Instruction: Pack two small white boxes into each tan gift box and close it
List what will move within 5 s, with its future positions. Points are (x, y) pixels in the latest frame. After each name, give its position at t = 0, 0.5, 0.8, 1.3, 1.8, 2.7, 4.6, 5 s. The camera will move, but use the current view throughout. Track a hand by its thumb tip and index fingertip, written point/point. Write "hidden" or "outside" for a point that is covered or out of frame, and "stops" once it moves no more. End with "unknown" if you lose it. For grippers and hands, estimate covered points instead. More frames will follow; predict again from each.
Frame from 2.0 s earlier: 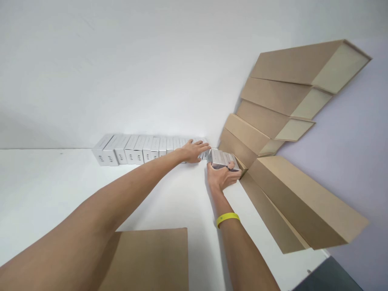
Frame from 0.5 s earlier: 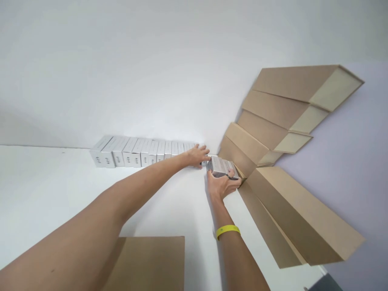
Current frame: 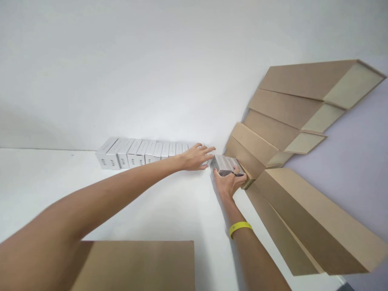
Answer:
bunch of small white boxes: (227, 166) (220, 157) (216, 157) (216, 156) (221, 157) (223, 156) hidden (220, 158)
row of small white boxes: (153, 153) (162, 156) (161, 156) (163, 156) (165, 156) (165, 155) (161, 157) (165, 158)
left hand: (206, 165)/(209, 160) (118, 164)/(109, 145) (116, 168)/(113, 147) (118, 166)/(115, 148) (120, 166)/(111, 148) (168, 161)/(160, 146) (95, 193)/(82, 172) (113, 179)/(103, 156)
right hand: (219, 166)/(235, 165) (211, 159)/(222, 154) (203, 160)/(221, 153) (205, 162)/(224, 153) (216, 162)/(226, 156) (220, 161)/(225, 160) unknown

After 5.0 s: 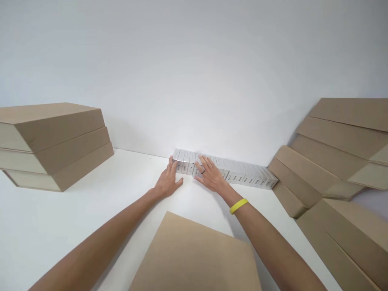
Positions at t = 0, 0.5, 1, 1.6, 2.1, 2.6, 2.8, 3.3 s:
tan gift box with hinged lid: (197, 259) (197, 259) (197, 259) (197, 259) (197, 259) (206, 264) (211, 265) (233, 265)
left hand: (182, 177)/(178, 161) (181, 177)/(179, 172) (184, 178)/(178, 177) (185, 178)/(178, 165) (147, 206)/(151, 205) outside outside unknown
right hand: (195, 177)/(193, 164) (203, 179)/(200, 166) (212, 177)/(214, 163) (223, 175)/(227, 162) (280, 245)/(280, 224) unknown

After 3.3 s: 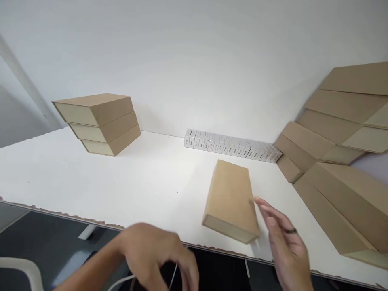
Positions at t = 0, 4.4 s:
left hand: outside/(195, 281) (227, 208)/(232, 196)
right hand: (265, 220)/(263, 207) (242, 216)/(252, 214)

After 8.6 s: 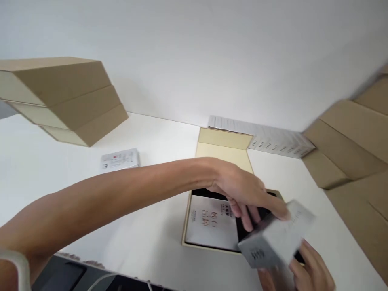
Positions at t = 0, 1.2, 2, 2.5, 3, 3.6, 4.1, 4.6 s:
tan gift box with hinged lid: hidden (225, 215) (235, 213) (234, 211) (232, 210) (229, 212) stops
small white box: (211, 223) (211, 223) (211, 223) (211, 223) (211, 223) (211, 223) (218, 231) (216, 227)
small white box: (278, 236) (258, 231) (261, 231) (261, 231) (261, 231) (261, 231) (255, 239) (254, 236)
small white box: (119, 160) (119, 160) (119, 160) (144, 161) (153, 155) hidden hidden hidden
left hand: (285, 229)/(274, 228) (242, 243)/(243, 213) (165, 173)/(159, 141) (147, 173)/(148, 141) (142, 176)/(147, 138) unknown

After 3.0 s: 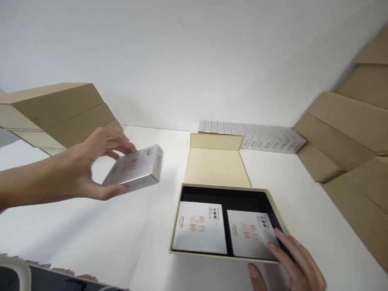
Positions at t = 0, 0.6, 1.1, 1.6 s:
small white box: (200, 228) (200, 228) (208, 238) (207, 234)
small white box: (253, 234) (253, 234) (249, 243) (248, 240)
left hand: (129, 188)/(134, 152) (321, 172)/(294, 150) (195, 272)/(228, 223) (186, 269)/(220, 224)
right hand: (254, 258)/(266, 246) (276, 265)/(283, 231) (248, 267)/(236, 229) (242, 268)/(237, 232)

